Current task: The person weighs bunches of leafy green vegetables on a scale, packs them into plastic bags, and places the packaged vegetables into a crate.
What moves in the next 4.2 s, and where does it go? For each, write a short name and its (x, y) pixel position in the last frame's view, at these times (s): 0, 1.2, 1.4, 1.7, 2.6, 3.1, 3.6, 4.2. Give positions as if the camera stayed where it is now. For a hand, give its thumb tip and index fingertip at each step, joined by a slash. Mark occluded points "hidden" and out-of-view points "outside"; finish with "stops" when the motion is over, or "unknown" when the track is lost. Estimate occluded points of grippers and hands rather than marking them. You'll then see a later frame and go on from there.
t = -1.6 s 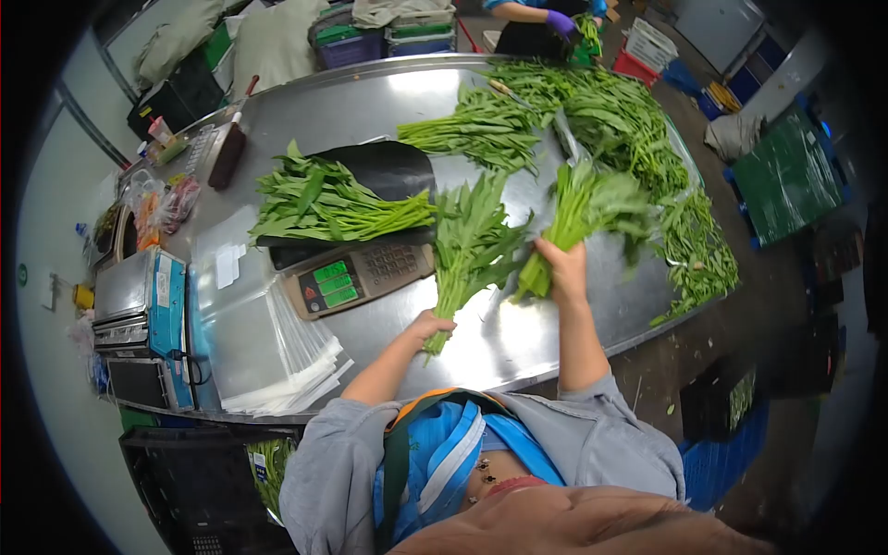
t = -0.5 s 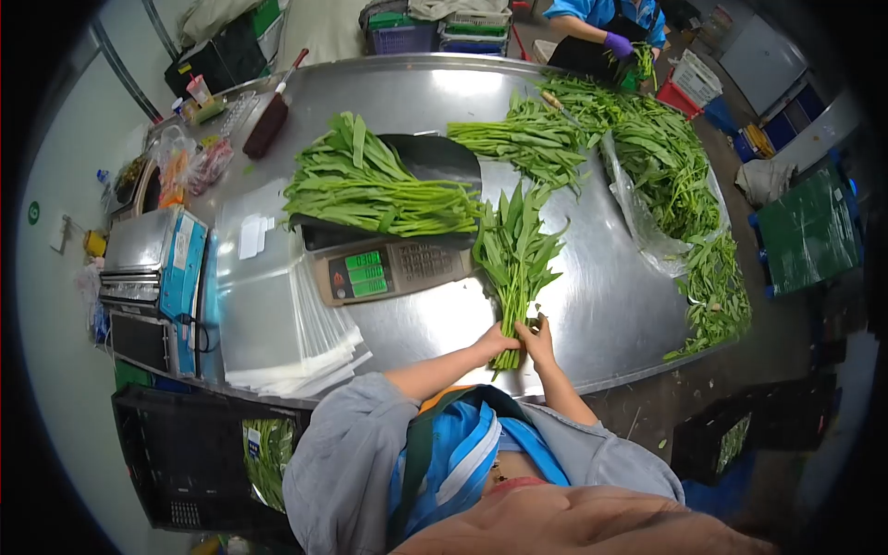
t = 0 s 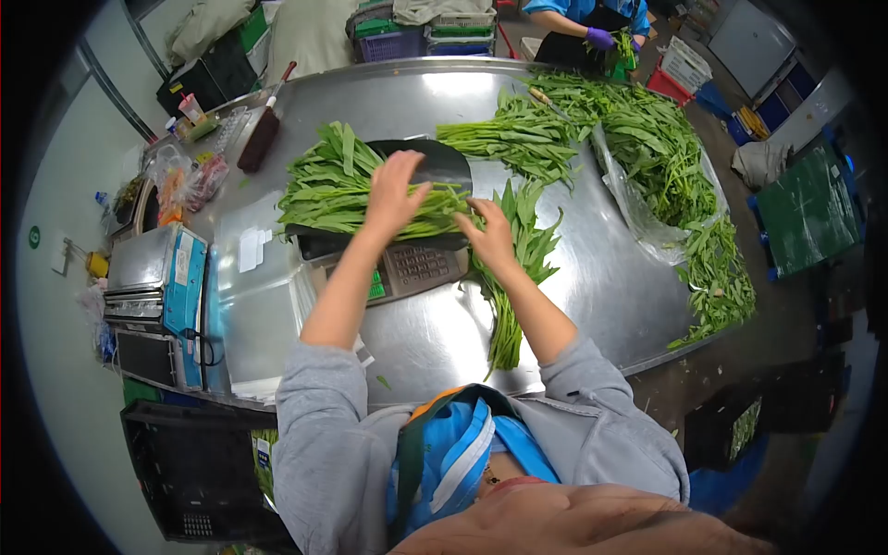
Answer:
large bunch of leafy greens: (368, 194) (369, 201) (369, 201) (369, 201) (369, 201) (369, 201) (369, 201) (413, 271)
few leafy green stalks: hidden hidden hidden hidden (539, 296) (511, 76) hidden hidden
black plastic wrapping sheet: (395, 187) (395, 187) (395, 187) (395, 187) (395, 187) (395, 187) (395, 187) (420, 214)
left hand: (429, 193)/(422, 165) (481, 319)/(483, 310) (499, 348)/(499, 342) (524, 349)/(531, 343) (560, 340)/(565, 325) (525, 374)/(538, 362) (347, 328)/(341, 311) (344, 225)/(345, 210)
right hand: (463, 218)/(473, 205) (536, 330)/(541, 330) (517, 334)/(527, 333) (545, 334)/(549, 328) (564, 334)/(556, 334) (472, 213)/(462, 193) (455, 260)/(454, 242) (469, 264)/(449, 262)

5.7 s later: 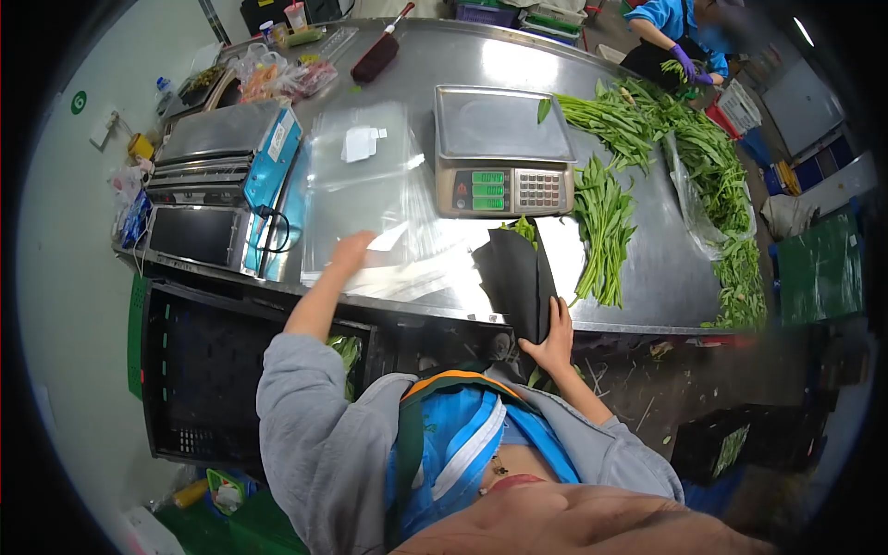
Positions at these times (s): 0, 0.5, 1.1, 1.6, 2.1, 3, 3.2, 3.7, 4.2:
large bunch of leafy greens: (524, 277) (488, 299) (431, 286) (432, 275) (420, 269) (401, 146) (409, 139) (430, 166) (372, 152)
black plastic wrapping sheet: (519, 282) (477, 279) (424, 274) (419, 277) (419, 274) (423, 184) (419, 186) (621, 3) (510, 115)
clear plastic bag: (372, 208) (383, 207) (393, 222) (410, 242) (419, 264) (438, 200) (434, 200) (432, 170) (374, 154)
white adhesive backing strip: hidden hidden hidden hidden hidden (400, 190) (414, 183) (434, 126) (373, 95)
left hand: (373, 246)/(377, 241) (425, 234)/(426, 226) (410, 273)/(405, 261) (377, 249)/(375, 259) (411, 350)/(408, 358) (357, 171)/(368, 185) (358, 152)/(384, 170) (347, 119)/(389, 128) (260, 163)/(306, 163)
right hand: (524, 341)/(555, 299) (487, 339)/(486, 300) (439, 290)/(459, 261) (450, 235)/(457, 220) (494, 319)/(502, 322) (436, 155)/(436, 143) (449, 159)/(456, 149) (769, 109)/(764, 106) (431, 179)/(428, 158)

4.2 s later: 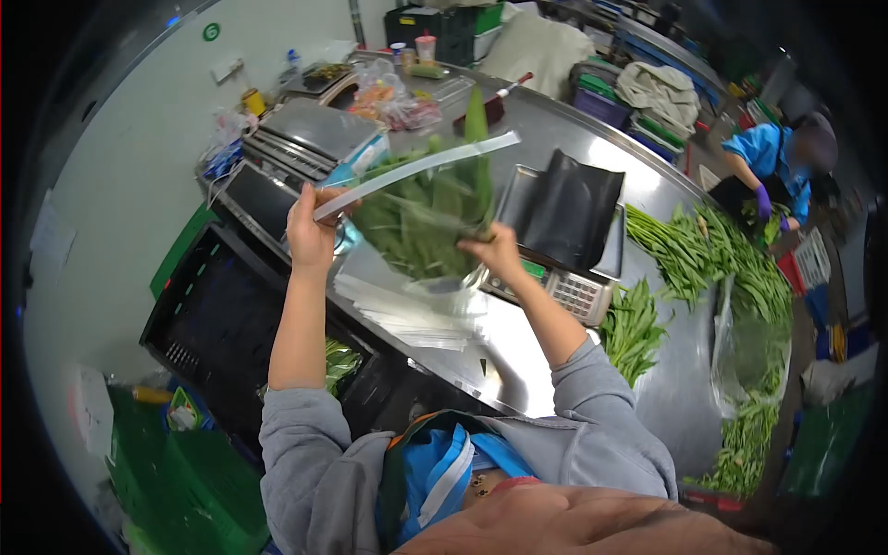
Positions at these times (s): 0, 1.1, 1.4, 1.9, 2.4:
large bunch of leafy greens: (423, 208) (426, 341) (427, 339) (435, 336) (441, 331)
clear plastic bag: (423, 211) (425, 345) (427, 341) (435, 336) (441, 331)
white adhesive backing strip: (416, 166) (505, 484) hidden hidden hidden
left hand: (311, 188)/(346, 203) (369, 423)/(375, 422) (380, 413)/(385, 401) (377, 376)/(373, 381) (412, 344)/(415, 342)
right hand: (460, 251)/(465, 232) (503, 491)/(502, 478) (483, 428)/(474, 413) (494, 371)/(500, 376) (466, 345)/(464, 344)

